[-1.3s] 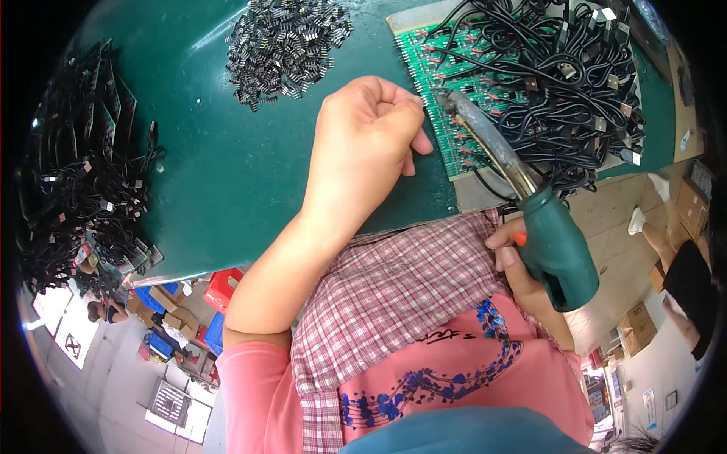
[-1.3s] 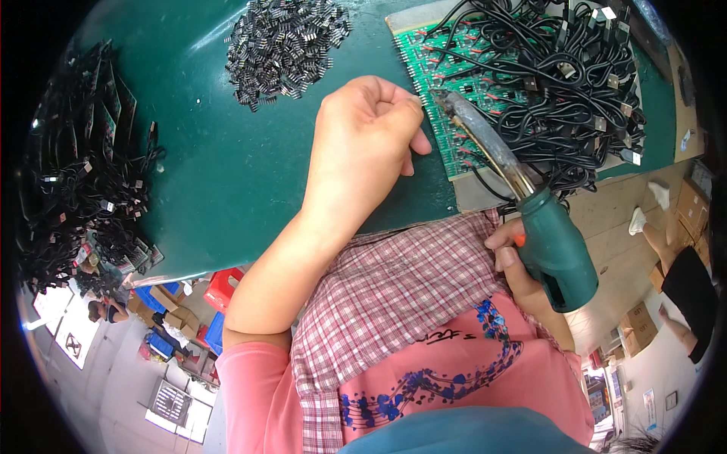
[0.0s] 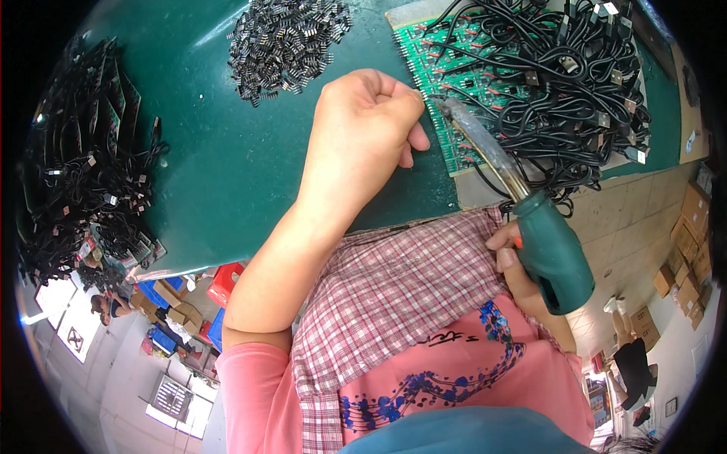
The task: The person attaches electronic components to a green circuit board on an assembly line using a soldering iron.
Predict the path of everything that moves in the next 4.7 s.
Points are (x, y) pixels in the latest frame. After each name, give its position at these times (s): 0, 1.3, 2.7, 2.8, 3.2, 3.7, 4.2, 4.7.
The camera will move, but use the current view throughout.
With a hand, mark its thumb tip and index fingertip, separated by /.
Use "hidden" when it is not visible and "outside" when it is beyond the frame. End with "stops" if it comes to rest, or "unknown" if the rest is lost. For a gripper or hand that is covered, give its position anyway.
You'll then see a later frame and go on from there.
green soldering gun: (534, 216) (563, 219) (531, 219) (531, 220) (531, 220) (528, 223) (530, 226) (545, 219)
small black pin connector: hidden (323, 112) (427, 111) stops

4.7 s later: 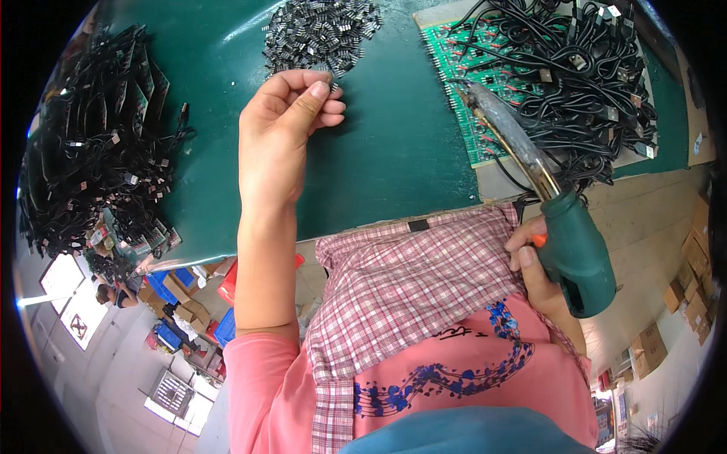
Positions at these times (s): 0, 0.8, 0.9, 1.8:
green soldering gun: (561, 213) (532, 129) (519, 123) (559, 221)
small black pin connector: (333, 86) (462, 194) (468, 202) (453, 123)
left hand: (319, 82)/(325, 77) (446, 191)/(461, 172) (457, 203)/(468, 177) (447, 116)/(447, 126)
right hand: (516, 248)/(520, 237) (484, 216)/(497, 163) (480, 214)/(491, 160) (517, 258)/(525, 239)

